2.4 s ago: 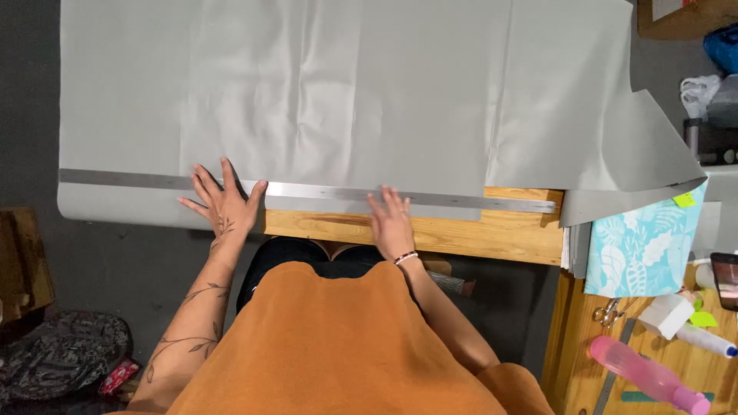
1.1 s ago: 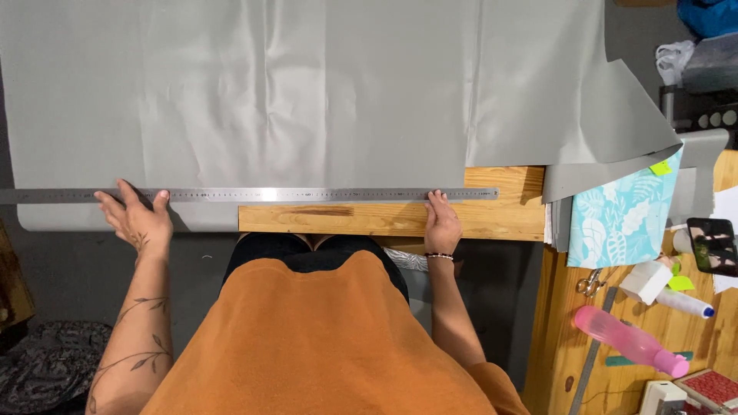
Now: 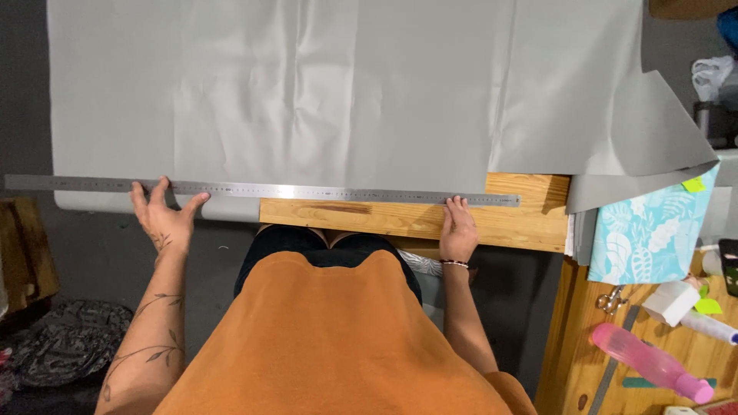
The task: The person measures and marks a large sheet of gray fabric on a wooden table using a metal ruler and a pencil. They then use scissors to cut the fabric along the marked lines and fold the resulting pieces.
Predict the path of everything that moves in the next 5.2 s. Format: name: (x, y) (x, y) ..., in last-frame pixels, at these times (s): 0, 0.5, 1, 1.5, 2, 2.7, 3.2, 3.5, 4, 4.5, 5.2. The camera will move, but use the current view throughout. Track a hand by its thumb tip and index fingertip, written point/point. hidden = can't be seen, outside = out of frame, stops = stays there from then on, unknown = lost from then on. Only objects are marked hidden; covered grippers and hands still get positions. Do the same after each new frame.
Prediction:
left hand: (205, 192)/(166, 178) (204, 191)/(161, 174) (204, 189)/(148, 175) (204, 190)/(145, 178) (206, 193)/(167, 175) (205, 192)/(169, 178) (206, 181)/(160, 173) (277, 182)/(221, 139) (297, 197)/(247, 147) (298, 195)/(246, 146) (298, 178)/(273, 160)
right hand: (447, 210)/(448, 201) (443, 218)/(489, 199) (448, 221)/(486, 199) (450, 221)/(487, 199) (450, 222)/(487, 199) (450, 221)/(487, 199) (467, 204)/(485, 197) (423, 183)/(456, 158) (386, 195)/(425, 157) (391, 185)/(424, 159) (396, 174)/(408, 166)

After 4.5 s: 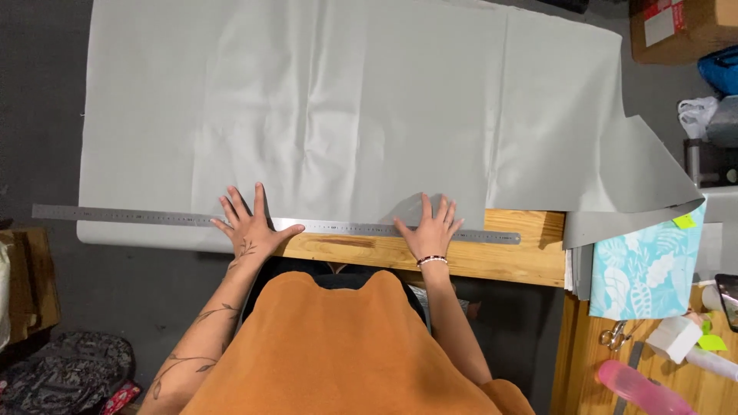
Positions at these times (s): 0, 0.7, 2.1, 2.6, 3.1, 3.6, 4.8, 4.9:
left hand: (304, 229)/(258, 184) (305, 213)/(282, 196) (301, 205)/(278, 191) (301, 205)/(279, 193) (298, 206)/(278, 192) (298, 206)/(278, 192) (283, 211)/(267, 231) (276, 212)/(264, 229)
right hand: (393, 219)/(423, 195) (397, 209)/(409, 202) (404, 209)/(415, 203) (404, 208)/(415, 203) (406, 208)/(416, 202) (410, 206)/(420, 202) (403, 211)/(412, 235) (404, 209)/(413, 236)

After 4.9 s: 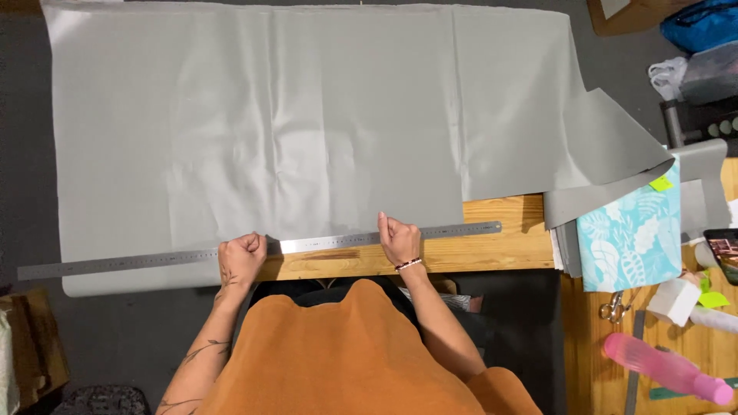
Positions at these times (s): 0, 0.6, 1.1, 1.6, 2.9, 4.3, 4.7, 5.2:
large gray fabric sheet: (317, 127) (317, 127) (317, 127) (317, 127) (317, 127) (337, 124) (326, 132) (327, 136)
left hand: (256, 238)/(245, 257) (258, 236)/(248, 253) (265, 225)/(255, 244) (271, 235)/(254, 248) (240, 242)/(217, 212) (256, 178)/(230, 152) stops
right hand: (381, 216)/(393, 241) (387, 216)/(393, 242) (393, 222)/(397, 248) (386, 255)/(386, 283) (330, 239)/(349, 223) (405, 121)/(445, 107) (389, 83)/(412, 58) (421, 65)/(448, 48)

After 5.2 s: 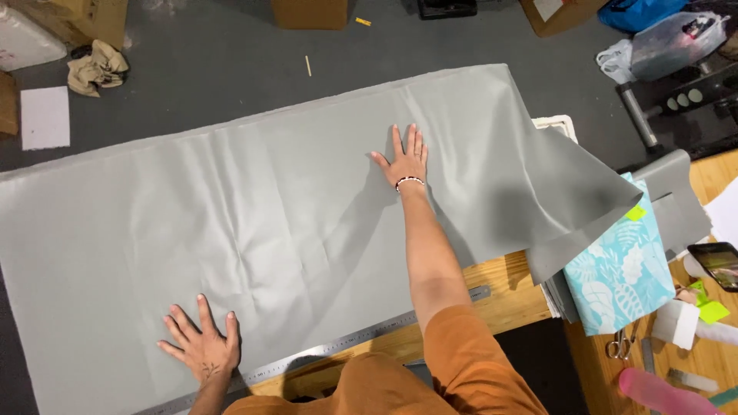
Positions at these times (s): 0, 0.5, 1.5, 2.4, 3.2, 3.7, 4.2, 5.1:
long metal ruler: (251, 376) (251, 376) (251, 376) (251, 376) (251, 376) (251, 376) (251, 376) (251, 394)
large gray fabric sheet: (297, 228) (298, 235) (309, 224) (333, 219) (330, 228) (318, 225) (316, 229) (319, 236)
left hand: (230, 317)/(199, 297) (233, 321)/(204, 300) (238, 323)/(209, 305) (245, 326)/(214, 302) (240, 325)/(212, 306) (233, 326)/(197, 306) (232, 331)/(200, 312) (237, 407)/(211, 375)
right hand: (373, 152)/(397, 127) (387, 165)/(413, 140) (480, 277)/(487, 271) (584, 270)/(592, 271) (429, 282)/(453, 262) (435, 259)/(463, 239) (437, 265)/(460, 247) (415, 348)/(436, 332)

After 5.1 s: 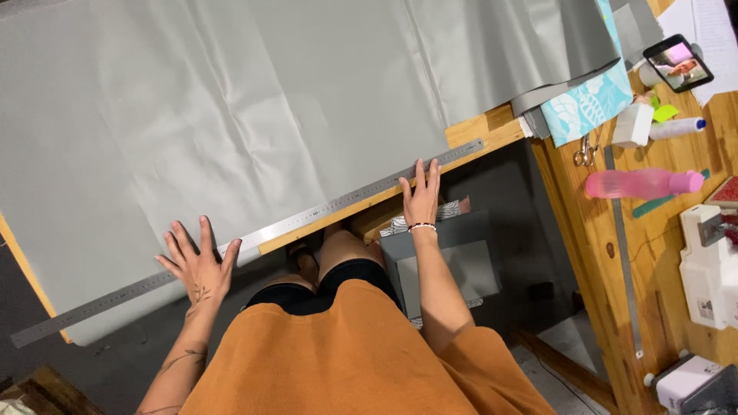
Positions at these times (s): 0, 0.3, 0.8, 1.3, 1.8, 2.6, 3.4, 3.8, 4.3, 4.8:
left hand: (238, 243)/(204, 218) (239, 243)/(204, 219) (239, 244)/(204, 221) (233, 260)/(222, 246) (234, 257)/(223, 249) (228, 255)/(222, 250) stops

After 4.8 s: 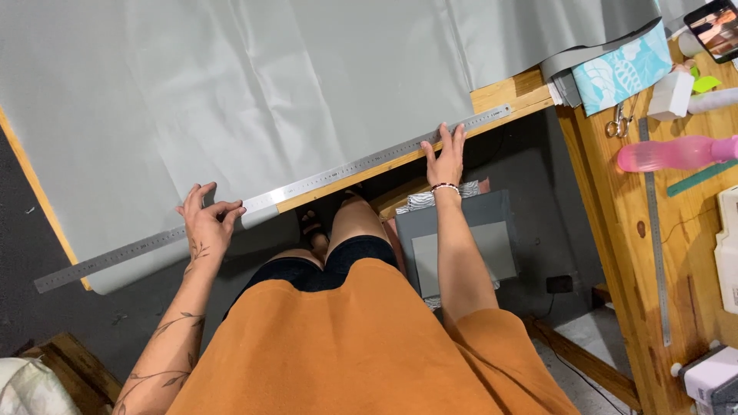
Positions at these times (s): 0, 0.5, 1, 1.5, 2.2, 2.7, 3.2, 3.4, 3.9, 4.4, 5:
long metal ruler: (273, 197) (274, 197) (276, 196) (309, 184) (322, 175) (320, 174) (336, 166) (315, 179) (298, 186) (293, 187) (282, 189)
pencil: hidden hidden hidden hidden hidden hidden hidden hidden (410, 144) (339, 153) (336, 152)
left hand: (243, 209)/(238, 203) (242, 210)/(237, 204) (270, 196)/(302, 187) (284, 186)/(318, 183) (260, 158)/(320, 178) (263, 155)/(326, 174) (269, 154)/(348, 160) (260, 161)/(325, 174) (271, 183)/(318, 181) (270, 182)/(318, 177) (273, 193)/(289, 189)
right hand: (422, 142)/(442, 124) (395, 152)/(444, 125) (384, 156)/(445, 126) (387, 153)/(448, 124) (513, 123)/(519, 119) (638, 100)/(633, 96) (640, 104)/(639, 105) (623, 119)/(637, 123) (396, 166)/(399, 166) (336, 171)/(340, 173) (336, 169)/(341, 172)

